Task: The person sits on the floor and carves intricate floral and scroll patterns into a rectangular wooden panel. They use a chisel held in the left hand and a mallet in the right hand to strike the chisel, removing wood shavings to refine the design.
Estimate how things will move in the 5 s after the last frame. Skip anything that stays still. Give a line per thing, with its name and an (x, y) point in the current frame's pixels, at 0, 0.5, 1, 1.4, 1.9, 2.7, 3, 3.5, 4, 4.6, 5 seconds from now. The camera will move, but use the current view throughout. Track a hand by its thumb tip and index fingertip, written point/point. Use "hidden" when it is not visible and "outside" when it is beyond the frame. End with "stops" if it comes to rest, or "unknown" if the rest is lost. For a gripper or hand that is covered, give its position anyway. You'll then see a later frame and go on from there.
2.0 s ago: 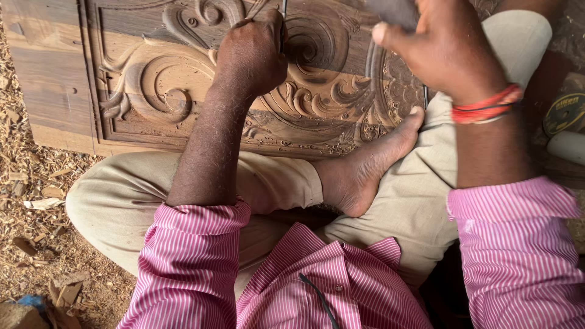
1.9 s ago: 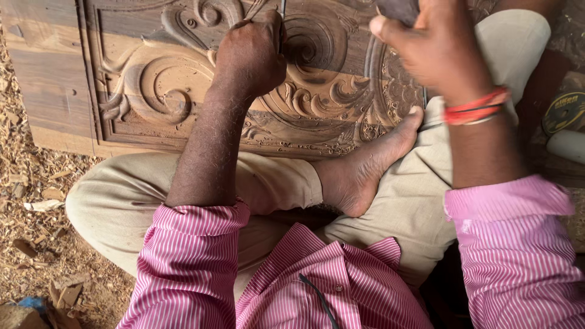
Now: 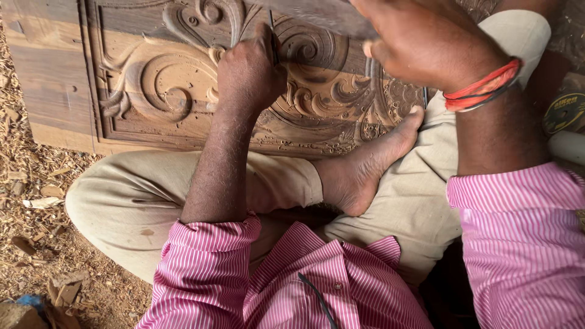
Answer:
thin metal carving chisel: (273, 44) (269, 43) (264, 43) (252, 58) (241, 73) (367, 44) (359, 58) (361, 56) (364, 48) (364, 43) (368, 40)
dark wooden stick mallet: (329, 15) (339, 10) (324, 7) (315, 21) (395, 118) (408, 94) (428, 101) (414, 99) (427, 97) (402, 83) (406, 82)
left hand: (269, 65)/(265, 44) (270, 65)/(264, 45) (268, 64)/(260, 50) (266, 75)/(258, 63) (258, 70)/(238, 54) (350, 30)/(356, 30) (342, 35)/(350, 41) (340, 36)/(352, 44) (345, 30)/(355, 35) (362, 37)/(359, 34) (371, 41)/(372, 23)
right hand: (373, 50)/(365, 6) (370, 37)/(386, 16) (363, 39)/outside (379, 59)/outside (389, 133)/(381, 124) (394, 116)/(394, 101) (396, 125)/(420, 106) (374, 120)/(416, 99) (388, 115)/(428, 100) (374, 113)/(417, 82) (379, 109)/(423, 79)

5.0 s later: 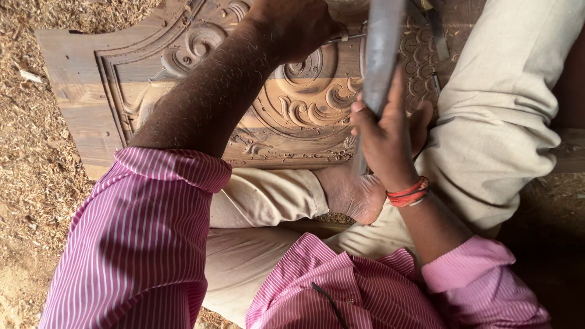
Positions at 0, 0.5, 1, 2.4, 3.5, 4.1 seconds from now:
dark wooden stick mallet: (378, 71) (408, 76) (386, 70) (410, 68) (409, 61) (373, 66)
left hand: (340, 39)/(338, 22) (335, 36)/(353, 18) (300, 48)/(329, 27) (302, 51)/(310, 16) (291, 44)/(303, 16) (286, 37)/(297, 16)
right hand: (356, 107)/(401, 62) (370, 94)/(421, 60) (359, 104)/(406, 60) (377, 83)/(430, 42) (384, 76)/(432, 33) (370, 89)/(400, 38)

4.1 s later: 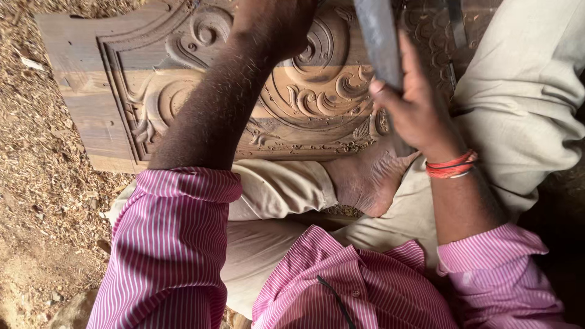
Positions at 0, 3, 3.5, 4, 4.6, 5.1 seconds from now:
dark wooden stick mallet: (384, 53) (411, 53) (392, 51) (398, 52) (386, 55) (405, 52)
left hand: (292, 20)/outside (292, 28)/(313, 6) (292, 20)/(300, 9) (288, 22)/(295, 11) (287, 27)/(295, 18) (297, 33)/(288, 22)
right hand: (381, 78)/(414, 22) (379, 78)/(423, 11) (377, 80)/(409, 9) (381, 77)/(411, 10) (378, 85)/(395, 14) (382, 69)/(401, 10)

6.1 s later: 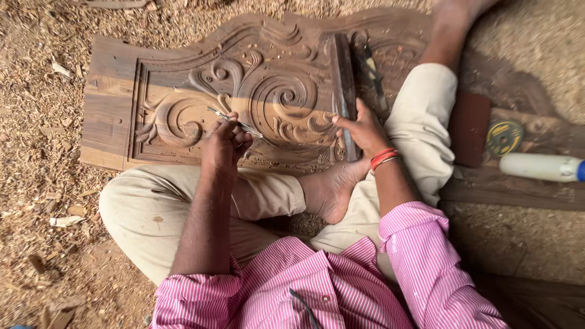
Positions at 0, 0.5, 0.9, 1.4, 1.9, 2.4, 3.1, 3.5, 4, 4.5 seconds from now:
thin metal carving chisel: (236, 123) (231, 120) (237, 121) (240, 126) (243, 117) (257, 76) (273, 82) stops
dark wooden stick mallet: (345, 96) (376, 134) (372, 128) (377, 129) (381, 122) (366, 114) (335, 96) (290, 55) (284, 47) (289, 30)
left hand: (232, 119)/(235, 115) (241, 122)/(237, 115) (246, 126)/(247, 121) (238, 125)/(246, 122) (247, 119)/(242, 111) (263, 86)/(257, 80) (276, 93)/(269, 84) (275, 93)/(270, 83) (273, 93)/(270, 85) (275, 93)/(270, 89)
right hand: (334, 119)/(339, 102) (372, 146)/(366, 136) (370, 141)/(364, 133) (373, 142)/(366, 133) (365, 149)/(365, 131) (353, 140)/(354, 135) (335, 124)/(339, 124) (302, 76)/(292, 40) (304, 63)/(283, 23) (291, 60)/(272, 16)

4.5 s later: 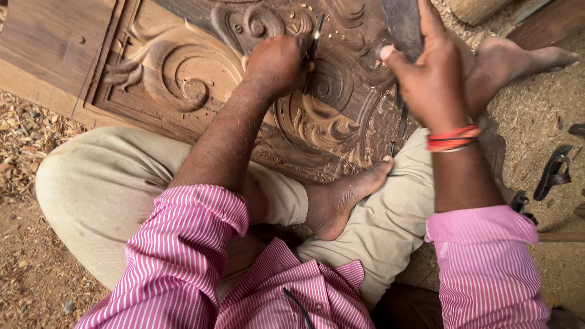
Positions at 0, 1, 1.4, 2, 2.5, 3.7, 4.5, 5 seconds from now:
thin metal carving chisel: (313, 49) (303, 55) (301, 50) (297, 53) (294, 51) (282, 62) (288, 84) (287, 84)
dark wooden stick mallet: (404, 35) (359, 34) (370, 28) (343, 34) (354, 26) (314, 25) (379, 94) (376, 175)
left hand: (308, 65)/(302, 53) (300, 71)/(293, 55) (292, 72)/(290, 55) (295, 69)/(290, 51) (292, 70)/(286, 60) (288, 72)/(274, 63) (291, 86)/(281, 73) (295, 92)/(287, 83)
right hand: (379, 65)/(399, 1) (368, 66)/outside (368, 60)/outside (370, 69)/(360, 3) (362, 58)/outside (351, 60)/(326, 4) (372, 146)/(377, 107) (364, 187)/(366, 173)

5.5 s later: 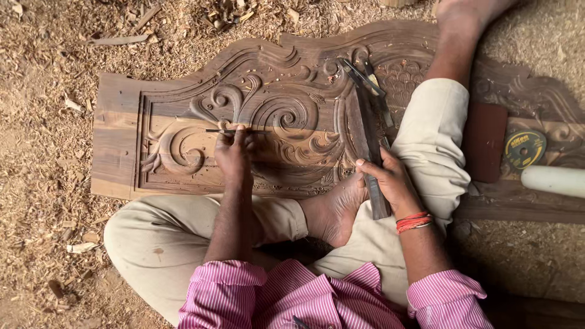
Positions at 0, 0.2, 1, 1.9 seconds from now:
thin metal carving chisel: (237, 131) (237, 130) (242, 126) (300, 72)
left hand: (240, 126)/(238, 127) (238, 126)/(236, 124) (248, 127)/(241, 121) (304, 83)/(301, 73)

